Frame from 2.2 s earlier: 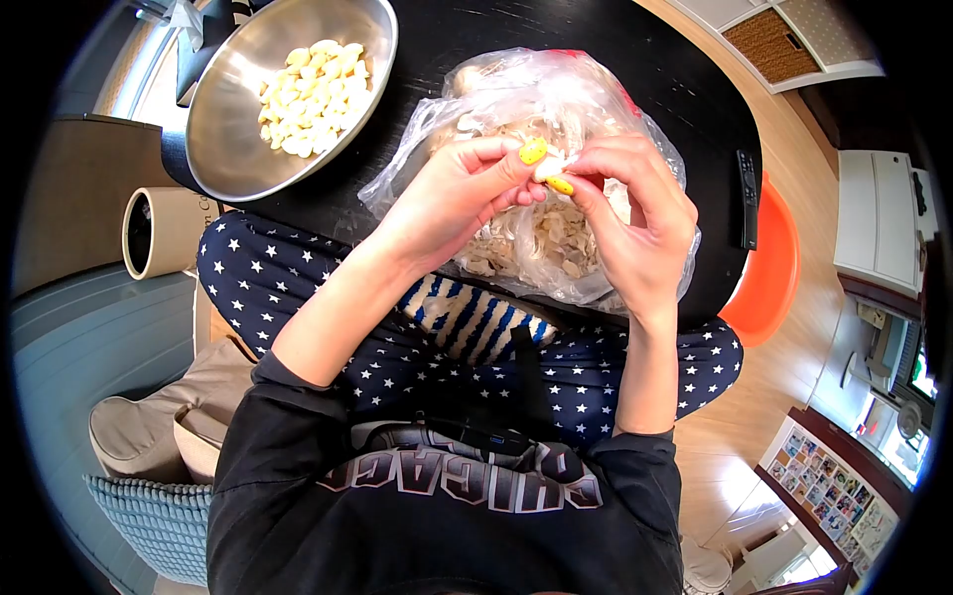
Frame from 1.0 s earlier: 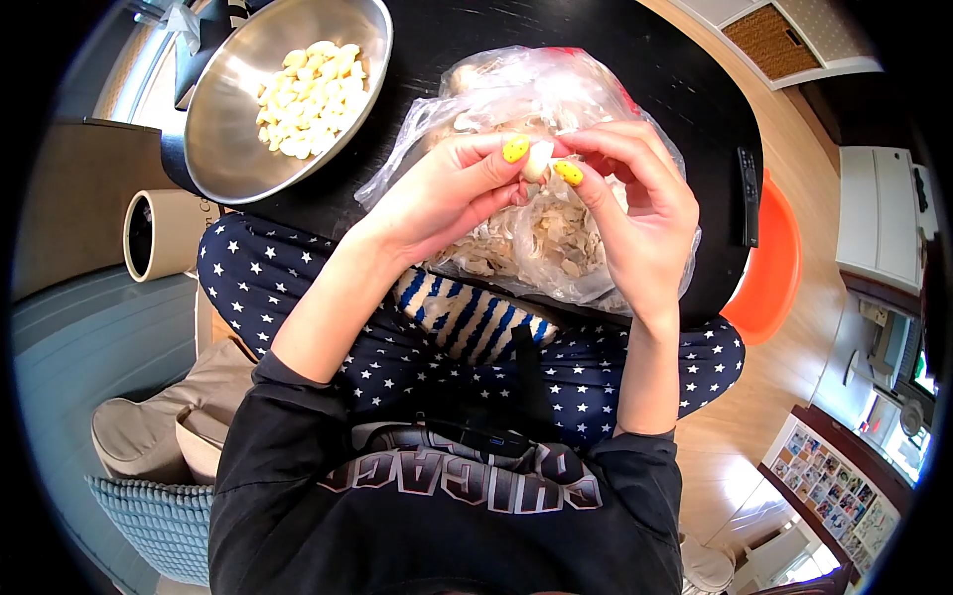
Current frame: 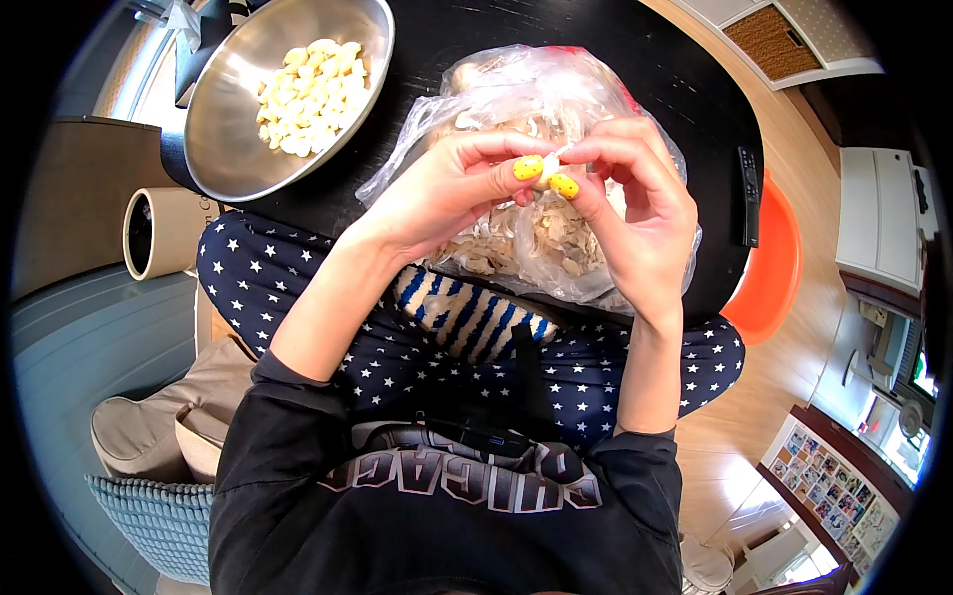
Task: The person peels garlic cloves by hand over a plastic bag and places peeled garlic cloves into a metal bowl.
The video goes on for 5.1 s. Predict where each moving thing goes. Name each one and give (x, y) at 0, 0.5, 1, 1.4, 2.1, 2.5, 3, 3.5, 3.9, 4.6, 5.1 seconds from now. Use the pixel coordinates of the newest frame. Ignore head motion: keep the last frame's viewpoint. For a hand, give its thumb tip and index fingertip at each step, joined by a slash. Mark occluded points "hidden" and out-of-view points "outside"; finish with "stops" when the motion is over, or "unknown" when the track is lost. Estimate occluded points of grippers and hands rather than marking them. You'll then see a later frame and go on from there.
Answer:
pale garlic clove: (546, 171) (545, 163) (537, 143) (524, 128) (533, 156) (535, 156) (530, 150) (536, 156) (545, 150) (556, 146) (554, 151)
left hand: (531, 172)/(560, 157) (529, 162)/(559, 152) (516, 142)/(546, 128) (493, 122)/(524, 115) (508, 145)/(536, 139) (515, 143)/(546, 135) (505, 132)/(545, 132) (514, 145)/(553, 137) (517, 144)/(543, 130) (528, 157)/(543, 135) (540, 165)/(550, 137)
right hand: (564, 182)/(570, 157) (563, 174)/(570, 157) (563, 181)/(568, 170) (568, 206)/(565, 194) (537, 178)/(551, 161) (538, 182)/(552, 167) (552, 172)/(573, 155) (546, 183)/(554, 168) (538, 171)/(558, 145) (563, 160)/(564, 128) (570, 167)/(577, 138)

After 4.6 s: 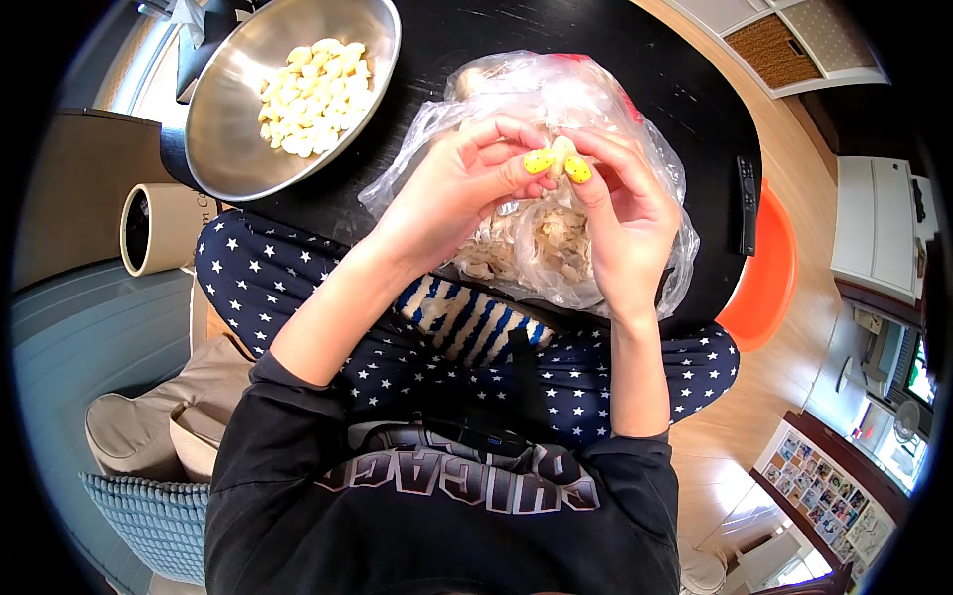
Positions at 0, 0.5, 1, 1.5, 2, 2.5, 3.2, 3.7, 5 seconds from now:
pale garlic clove: (561, 155) (560, 160) (564, 174) (562, 177) (534, 140) (555, 171) (551, 176) (521, 133) (554, 173)
left hand: (533, 165)/(548, 144) (545, 173)/(555, 146) (548, 185)/(563, 155) (551, 188)/(564, 160) (498, 136)/(532, 122) (542, 181)/(544, 161) (541, 189)/(539, 167) (497, 127)/(525, 122) (528, 173)/(553, 176)
right hand: (568, 169)/(569, 138) (575, 176)/(583, 148) (575, 188)/(591, 165) (575, 193)/(592, 177) (583, 180)/(589, 167) (578, 185)/(584, 162) (569, 191)/(579, 175) (577, 219)/(578, 205) (565, 221)/(563, 188)

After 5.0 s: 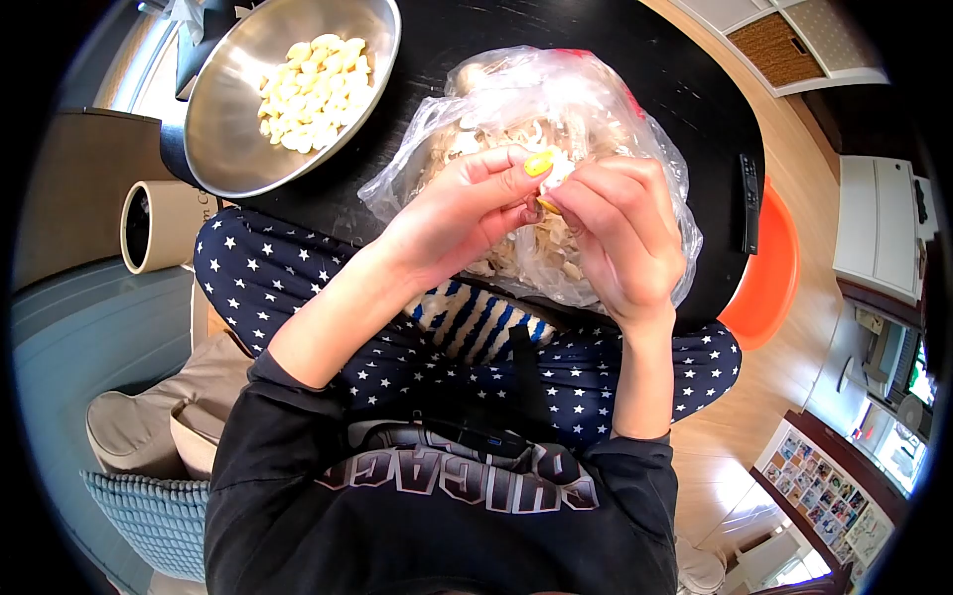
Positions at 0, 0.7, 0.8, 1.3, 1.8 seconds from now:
pale garlic clove: (555, 170) (557, 166) (552, 162) (473, 103) (262, 81)
left hand: (529, 169)/(554, 173) (531, 160)/(555, 169) (526, 156)/(553, 163) (449, 101)/(469, 81) (248, 82)/(246, 62)
right hand: (566, 218)/(564, 185) (568, 199)/(579, 183) (581, 193)/(596, 175) (584, 170)/(588, 168) (646, 170)/(654, 144)

